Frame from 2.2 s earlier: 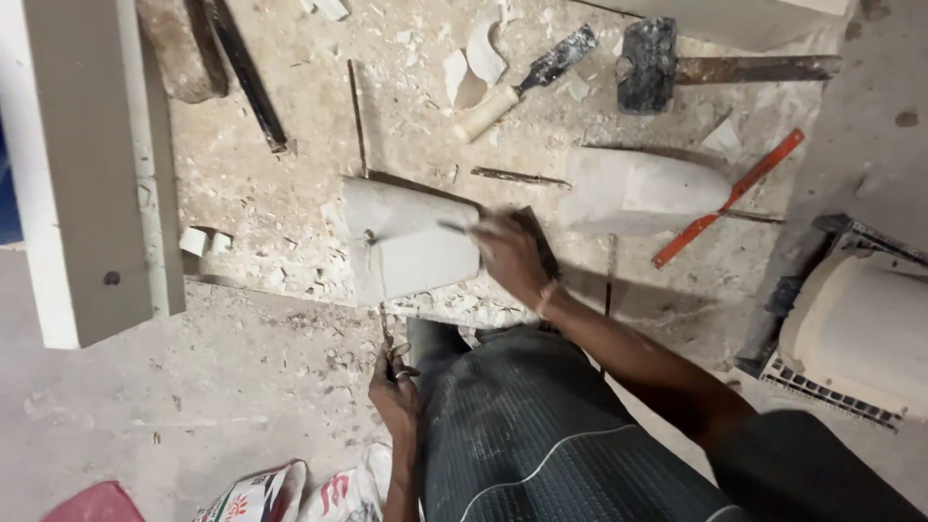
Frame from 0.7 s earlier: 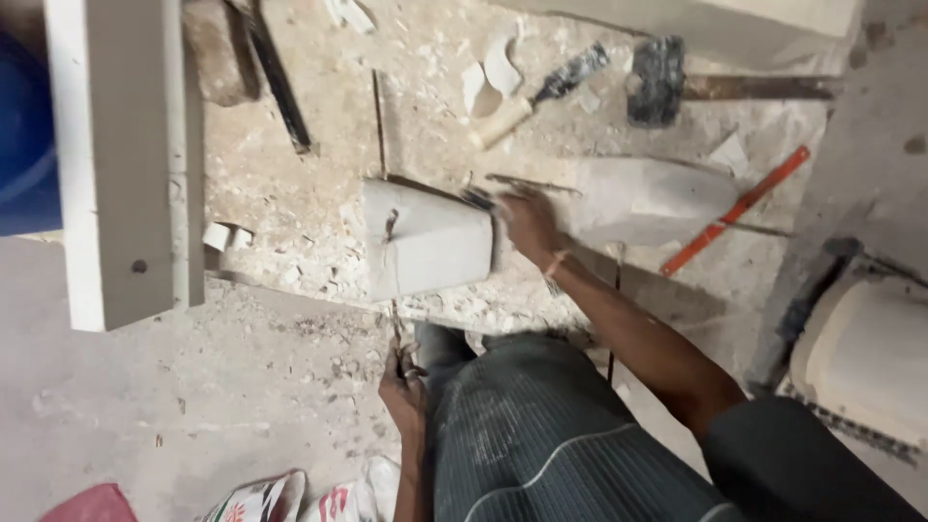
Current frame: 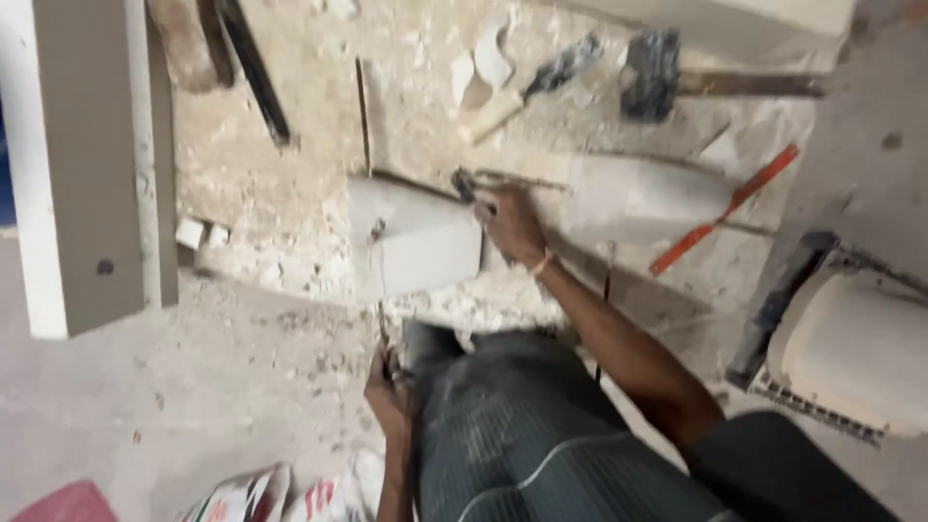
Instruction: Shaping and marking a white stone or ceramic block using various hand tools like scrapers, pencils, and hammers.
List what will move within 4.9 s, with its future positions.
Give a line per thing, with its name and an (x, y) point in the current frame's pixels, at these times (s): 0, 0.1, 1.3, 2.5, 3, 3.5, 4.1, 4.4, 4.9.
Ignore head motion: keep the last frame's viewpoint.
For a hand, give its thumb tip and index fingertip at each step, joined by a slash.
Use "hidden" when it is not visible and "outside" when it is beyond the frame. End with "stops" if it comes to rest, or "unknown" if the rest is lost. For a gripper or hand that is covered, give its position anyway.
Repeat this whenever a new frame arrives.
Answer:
white tapered plaster block with protruding metal rods: (412, 238) (413, 241) (408, 233) (404, 238) (407, 227) (401, 248) (421, 240) (429, 229) (449, 216)
long flat steel scraper blade: (478, 206) (485, 213) (406, 185) (403, 270) (414, 273) (481, 274) (503, 254) (473, 295) (497, 248)
left hand: (391, 366)/(384, 339) (391, 373)/(382, 339) (393, 349)/(396, 333) (386, 345)/(385, 330) (393, 351)/(390, 329) (431, 380)/(407, 326) (475, 368)/(448, 304) (500, 346)/(498, 302) (451, 248)/(460, 198)
right hand: (475, 209)/(476, 196) (483, 217)/(480, 200) (413, 199)/(391, 182) (395, 274)/(383, 270) (422, 280)/(419, 279) (473, 277)/(481, 268) (500, 258)/(501, 254) (502, 250)/(504, 239) (499, 240)/(507, 234)

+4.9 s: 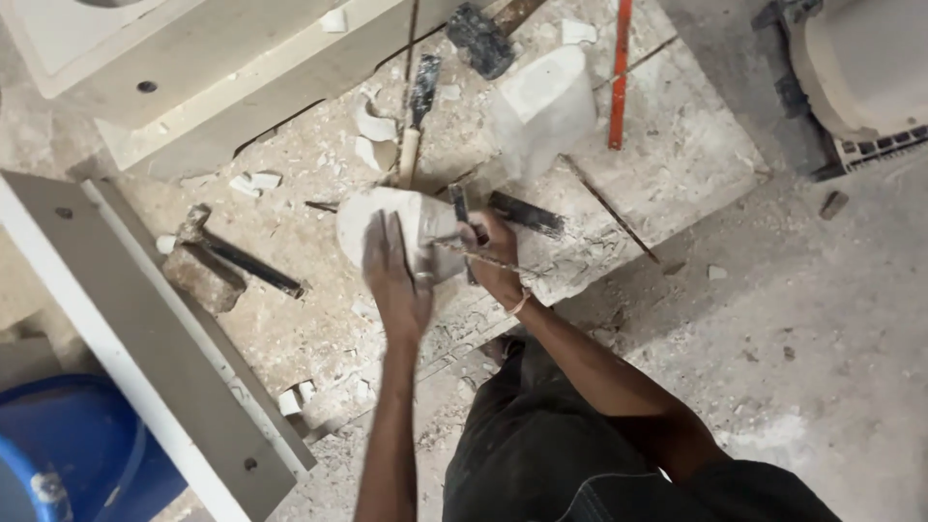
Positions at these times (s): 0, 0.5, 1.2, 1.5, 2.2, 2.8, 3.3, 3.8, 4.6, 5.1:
white tapered plaster block with protruding metal rods: (403, 235) (407, 217) (408, 222) (407, 220) (398, 215) (398, 211) stops
long flat steel scraper blade: (465, 232) (463, 225) (497, 238) (462, 272) (469, 252) (467, 259) (467, 253) (475, 261) (481, 226) (470, 209)
left hand: (423, 254)/(400, 218) (423, 224)/(406, 186) (413, 220)/(397, 186) (415, 216)/(399, 182) (416, 209)/(400, 175) stops
right hand: (461, 225)/(463, 218) (471, 221)/(469, 211) (499, 226)/(498, 219) (466, 261)/(462, 249) (471, 243)/(465, 243) (471, 247)/(464, 244) (467, 245)/(463, 241) (472, 253)/(473, 248) (482, 227)/(481, 221) (468, 222)/(466, 207)

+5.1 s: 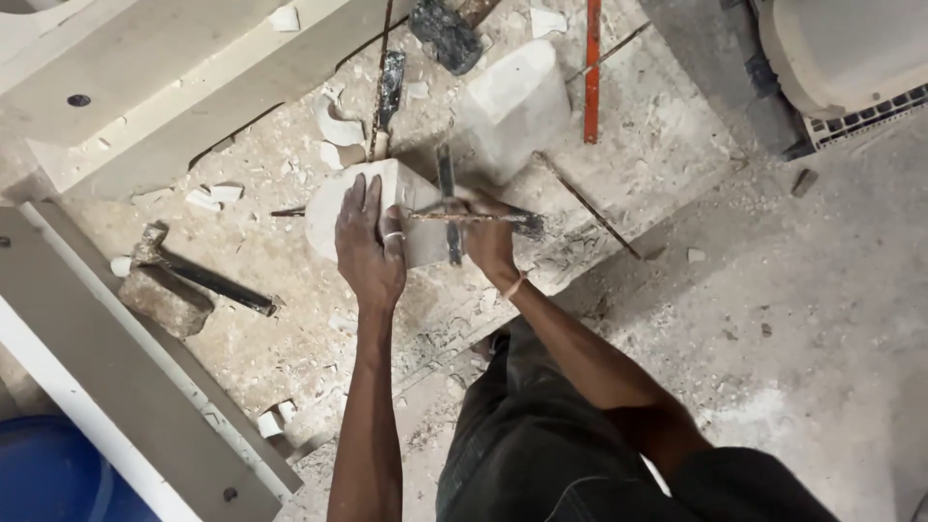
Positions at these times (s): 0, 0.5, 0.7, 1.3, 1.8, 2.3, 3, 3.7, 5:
white tapered plaster block with protruding metal rods: (377, 215) (374, 221) (372, 218) (369, 217) (372, 223) (377, 220) (382, 235) (387, 235) (275, 292)
long flat steel scraper blade: (450, 206) (431, 217) (438, 189) (433, 206) (428, 191) (408, 170) (499, 234) (474, 272) (218, 236)
left hand: (393, 214)/(375, 177) (391, 211)/(375, 179) (390, 213)/(376, 179) (363, 211)/(372, 176) (365, 216)/(370, 181) (374, 223)/(377, 188) (389, 212)/(371, 185) (374, 168)/(375, 173) (220, 328)/(242, 299)
right hand: (448, 219)/(444, 204) (436, 205)/(433, 192) (442, 190)/(436, 180) (437, 190)/(444, 202) (427, 191)/(429, 194) (420, 178)/(430, 178) (488, 215)/(492, 210) (472, 238)/(467, 234) (241, 246)/(203, 227)

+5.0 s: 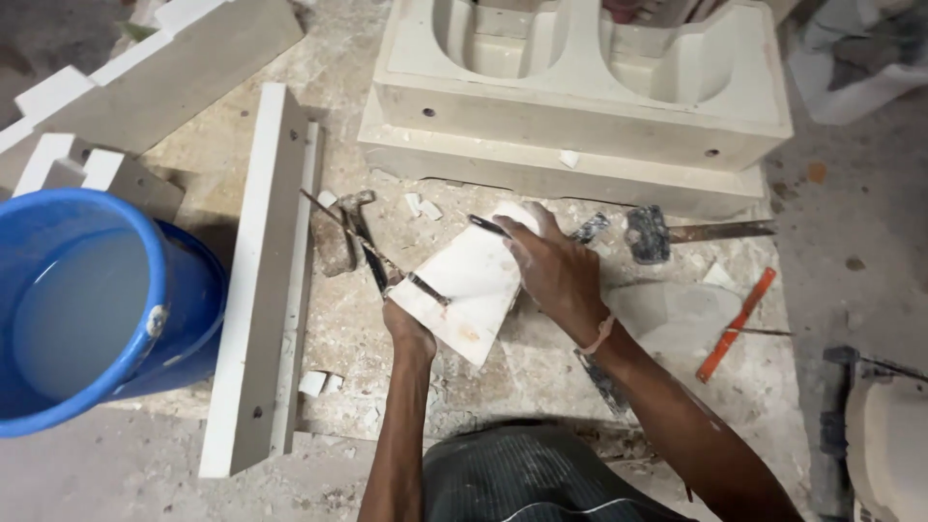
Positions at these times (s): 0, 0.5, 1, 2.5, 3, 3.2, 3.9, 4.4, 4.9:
white tapered plaster block with protruding metal rods: (467, 286) (493, 281) (476, 262) (488, 267) (489, 263) (496, 265) (504, 268) (499, 273) (504, 279)
long flat steel scraper blade: (505, 235) (532, 225) (551, 293) (577, 293) (610, 277) (570, 291) (556, 303) (551, 296) (543, 286)
left hand: (391, 277)/(415, 272) (458, 305)/(490, 304) (481, 305)/(494, 297) (509, 307)/(506, 291) (536, 335)/(505, 282) (539, 339)/(513, 296) (542, 343)/(520, 305) (541, 348)/(521, 310) (538, 349)/(521, 310)
right hand: (510, 249)/(502, 225) (530, 243)/(522, 212) (544, 298)/(536, 269) (577, 294)/(565, 257) (614, 295)/(613, 288) (594, 309)/(579, 301) (567, 317)/(549, 282) (562, 307)/(541, 275) (558, 301)/(543, 274)

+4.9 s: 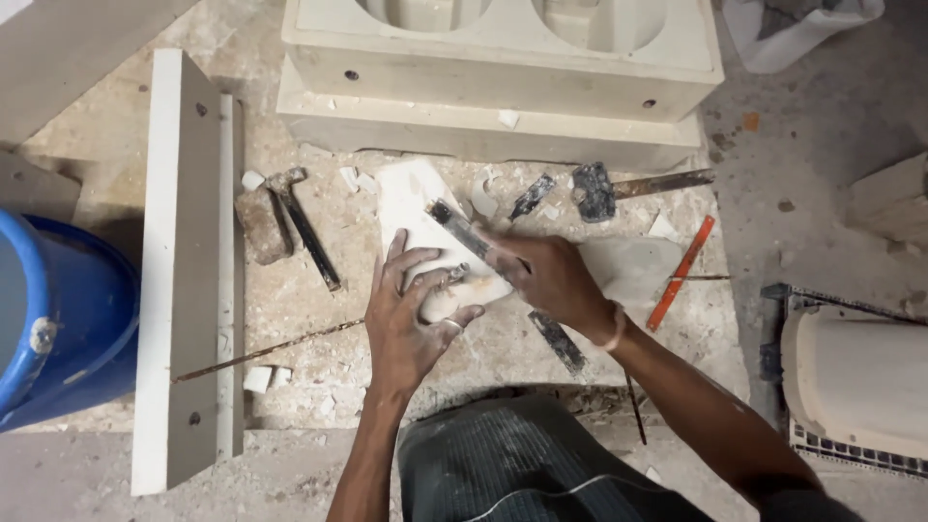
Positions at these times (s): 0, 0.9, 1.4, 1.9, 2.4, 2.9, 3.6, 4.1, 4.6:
white tapered plaster block with protruding metal rods: (436, 242) (427, 238) (411, 230) (421, 232) (426, 224) (415, 227) stops
long flat steel scraper blade: (478, 246) (485, 280) (485, 255) (481, 246) (491, 294) (476, 266) (477, 262) (477, 249) (461, 256)
left hand: (478, 313)/(456, 274) (465, 308)/(443, 271) (466, 303)/(441, 253) (468, 299)/(458, 256) (464, 292)/(462, 248) (461, 292)/(459, 246) (463, 296)/(456, 242) (466, 296)/(456, 246) (471, 302)/(464, 257)
right hand: (495, 262)/(478, 235) (494, 279)/(482, 255) (500, 272)/(483, 237) (494, 261)/(491, 245) (494, 278)/(482, 247) (495, 277)/(478, 245) (493, 272)/(485, 253) (489, 261)/(484, 251) (469, 265)/(464, 220)

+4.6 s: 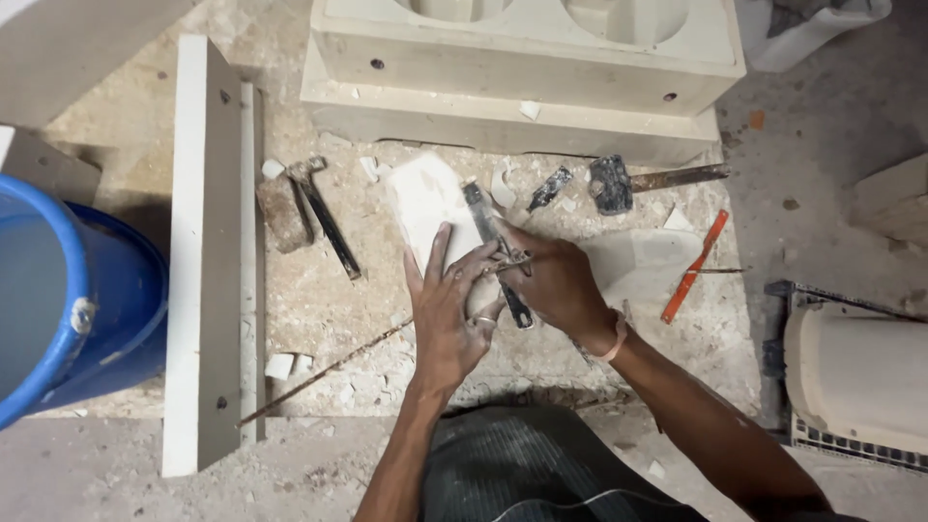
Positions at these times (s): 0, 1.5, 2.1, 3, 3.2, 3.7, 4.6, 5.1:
long flat steel scraper blade: (497, 255) (514, 243) (540, 249) (564, 240) (582, 262) (591, 249) (575, 255) (594, 267)
left hand: (505, 300)/(501, 256) (485, 317)/(472, 274) (488, 320)/(469, 282) (490, 304)/(473, 248) (491, 303)/(473, 246) (500, 309)/(484, 249) (494, 305)/(476, 251) (486, 299)/(466, 252)
right hand: (504, 264)/(501, 219) (534, 242)/(512, 221) (519, 271)/(498, 263) (517, 254)/(498, 236) (526, 268)/(506, 251) (538, 255)/(516, 248) (532, 252)/(513, 243) (537, 262)/(514, 250)

